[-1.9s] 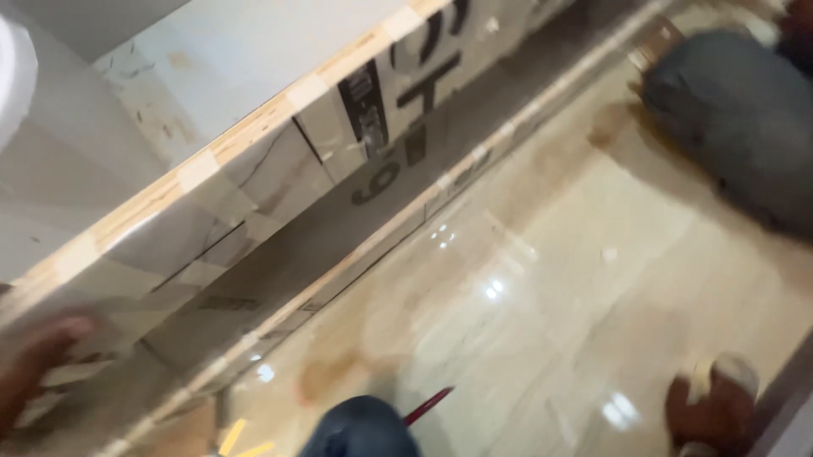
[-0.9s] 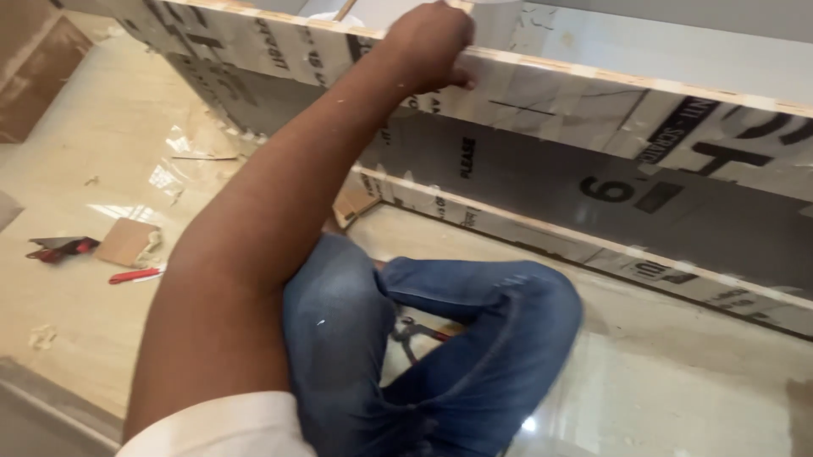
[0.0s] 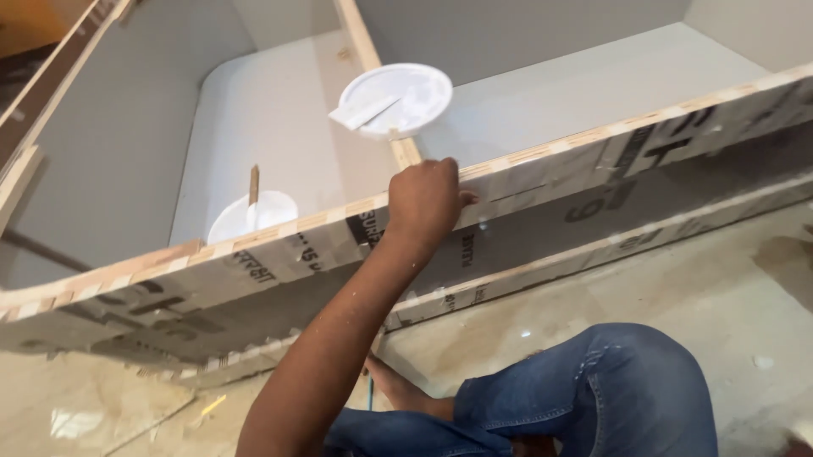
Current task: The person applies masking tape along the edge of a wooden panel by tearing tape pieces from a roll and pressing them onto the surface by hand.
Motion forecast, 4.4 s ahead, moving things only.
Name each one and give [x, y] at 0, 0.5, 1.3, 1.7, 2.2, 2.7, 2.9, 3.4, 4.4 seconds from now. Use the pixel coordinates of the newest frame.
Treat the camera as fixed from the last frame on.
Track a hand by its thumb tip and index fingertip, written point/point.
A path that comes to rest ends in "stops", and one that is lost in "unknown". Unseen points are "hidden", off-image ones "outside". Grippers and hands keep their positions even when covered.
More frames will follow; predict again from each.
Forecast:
roll of masking tape: [512, 420] [564, 302] [440, 345] [460, 343] [457, 340] [438, 333] [438, 340] [430, 355] [429, 354]
left hand: [476, 202]/[444, 190] [449, 226]/[419, 207] [434, 367]/[420, 341] [448, 343]/[442, 328] [444, 323]/[441, 321] [436, 333]/[424, 313] [435, 339]/[426, 321] [422, 333]/[419, 332] [412, 325]/[407, 323]
right hand: [683, 374]/[682, 369] [558, 335]/[558, 321] [442, 358]/[437, 345] [463, 354]/[455, 338] [458, 345]/[450, 320] [448, 350]/[441, 315] [442, 351]/[439, 314] [432, 360]/[430, 321] [423, 336]/[420, 337]

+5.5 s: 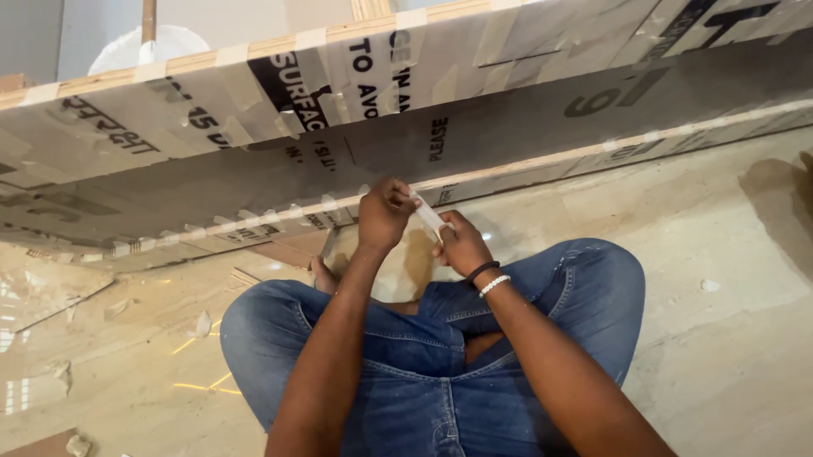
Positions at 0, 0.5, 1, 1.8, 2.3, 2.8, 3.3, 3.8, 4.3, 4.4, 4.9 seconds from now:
roll of masking tape: [442, 237] [456, 241] [462, 246] [470, 254] stops
torn strip of masking tape: [427, 213] [450, 208] [463, 192] [438, 210] [445, 205] [439, 211] [446, 206] [444, 205] [446, 208] [446, 207] hidden
left hand: [419, 201]/[410, 196] [442, 204]/[433, 199] [448, 189]/[441, 181] [444, 215]/[440, 200] [445, 195]/[443, 189] [441, 196]/[441, 191] [448, 199]/[446, 197] [446, 202]/[444, 198] [447, 203]/[443, 203] [446, 205]/[442, 204] [447, 218]/[448, 202]
right hand: [443, 226]/[437, 223] [467, 214]/[459, 215] [479, 217]/[485, 205] [439, 221]/[439, 216] [451, 208]/[453, 210] [444, 215]/[438, 214] [442, 214]/[437, 212] [440, 213]/[437, 214] [466, 204]/[442, 198] [474, 202]/[449, 198] [444, 228]/[443, 231]

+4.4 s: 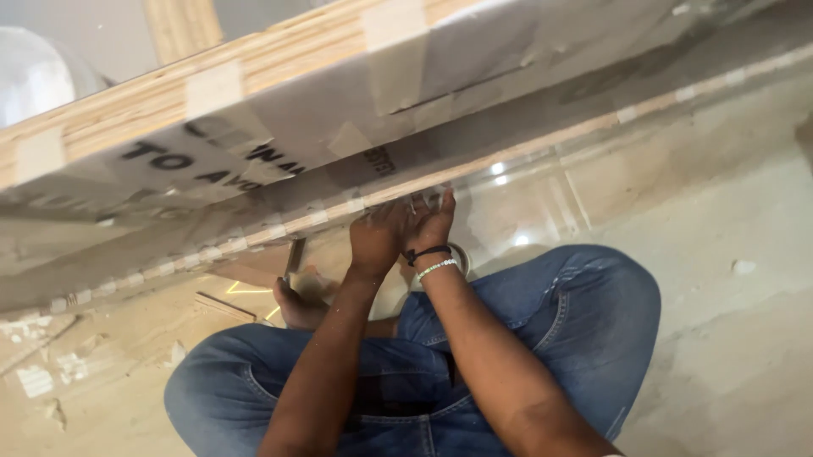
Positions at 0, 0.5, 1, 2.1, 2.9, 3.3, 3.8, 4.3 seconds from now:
roll of masking tape: [447, 263] [447, 263] [447, 263] [443, 262] [431, 233] [430, 226] [426, 230] [436, 220]
left hand: [409, 213]/[404, 213] [414, 223]/[413, 205] [435, 224]/[432, 213] [436, 265]/[427, 240] [420, 211]/[416, 220] [415, 203]/[418, 202] [415, 213]/[413, 210] [427, 214]/[418, 197]
right hand: [451, 192]/[425, 185] [423, 217]/[424, 217] [450, 217]/[456, 201] [444, 201]/[447, 207] [434, 245]/[428, 227] [436, 245]/[435, 240] [433, 238]/[434, 236] [441, 225]/[441, 231]

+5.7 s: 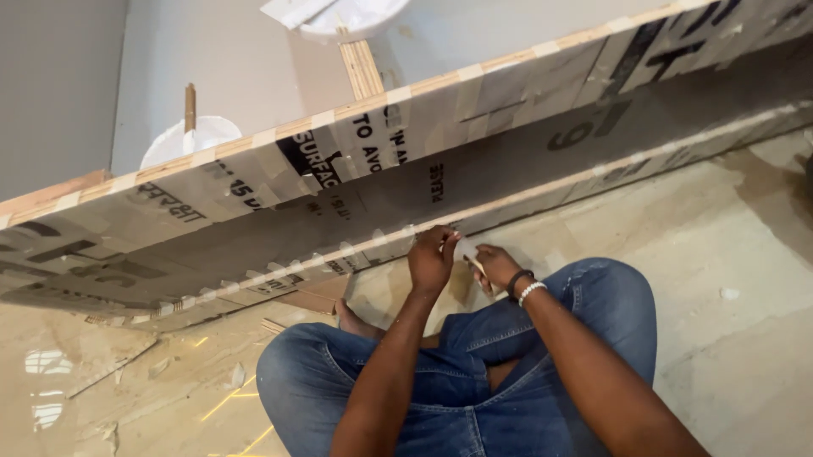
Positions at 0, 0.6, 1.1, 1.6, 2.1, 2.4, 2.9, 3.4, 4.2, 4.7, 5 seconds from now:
roll of masking tape: [481, 272] [491, 277] [499, 282] stops
torn strip of masking tape: [465, 248] [472, 223] [465, 246] [457, 247] [464, 248] [468, 247] [468, 243] [473, 236] [474, 233] [475, 227] [480, 225]
left hand: [455, 233]/[449, 235] [461, 227]/[453, 224] [462, 249]/[450, 241] [458, 243]/[451, 235] [468, 241]/[461, 240] [470, 239]/[465, 240] [470, 233]/[470, 229] [474, 235]/[473, 230] [472, 235]/[472, 231] [473, 231]/[474, 227] [478, 226]/[474, 227]
right hand: [476, 254]/[466, 262] [482, 264]/[483, 247] [484, 252]/[480, 242] [459, 256]/[463, 250] [463, 256]/[461, 260] [460, 256]/[457, 252] [462, 249]/[458, 246] [475, 243]/[472, 236] [473, 245]/[468, 247] [481, 229]/[475, 238] [482, 226]/[475, 235]

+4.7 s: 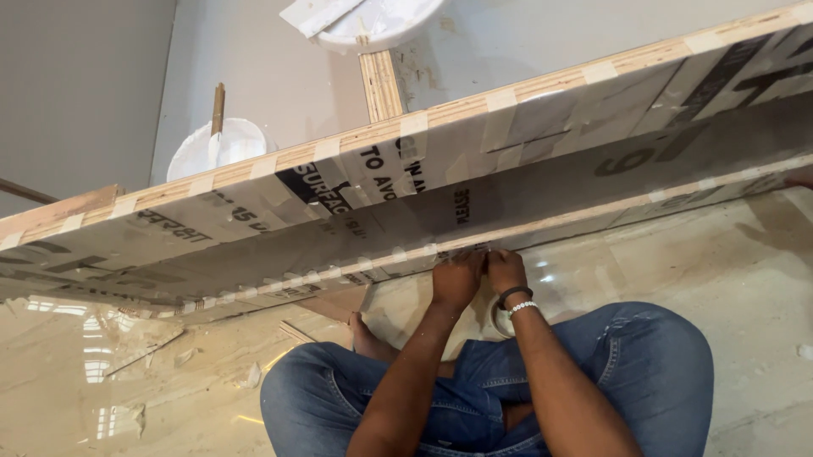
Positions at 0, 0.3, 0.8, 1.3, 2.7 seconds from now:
roll of masking tape: [509, 317] [509, 317] [509, 317] [509, 317] [488, 289]
left hand: [480, 259]/[481, 254] [485, 257]/[480, 256] [479, 274]/[477, 268] [474, 276]/[470, 269] [499, 282]/[483, 269]
right hand: [493, 252]/[487, 261] [494, 250]/[486, 259] [490, 258]/[483, 265] [491, 251]/[482, 257] [489, 288]/[498, 279]

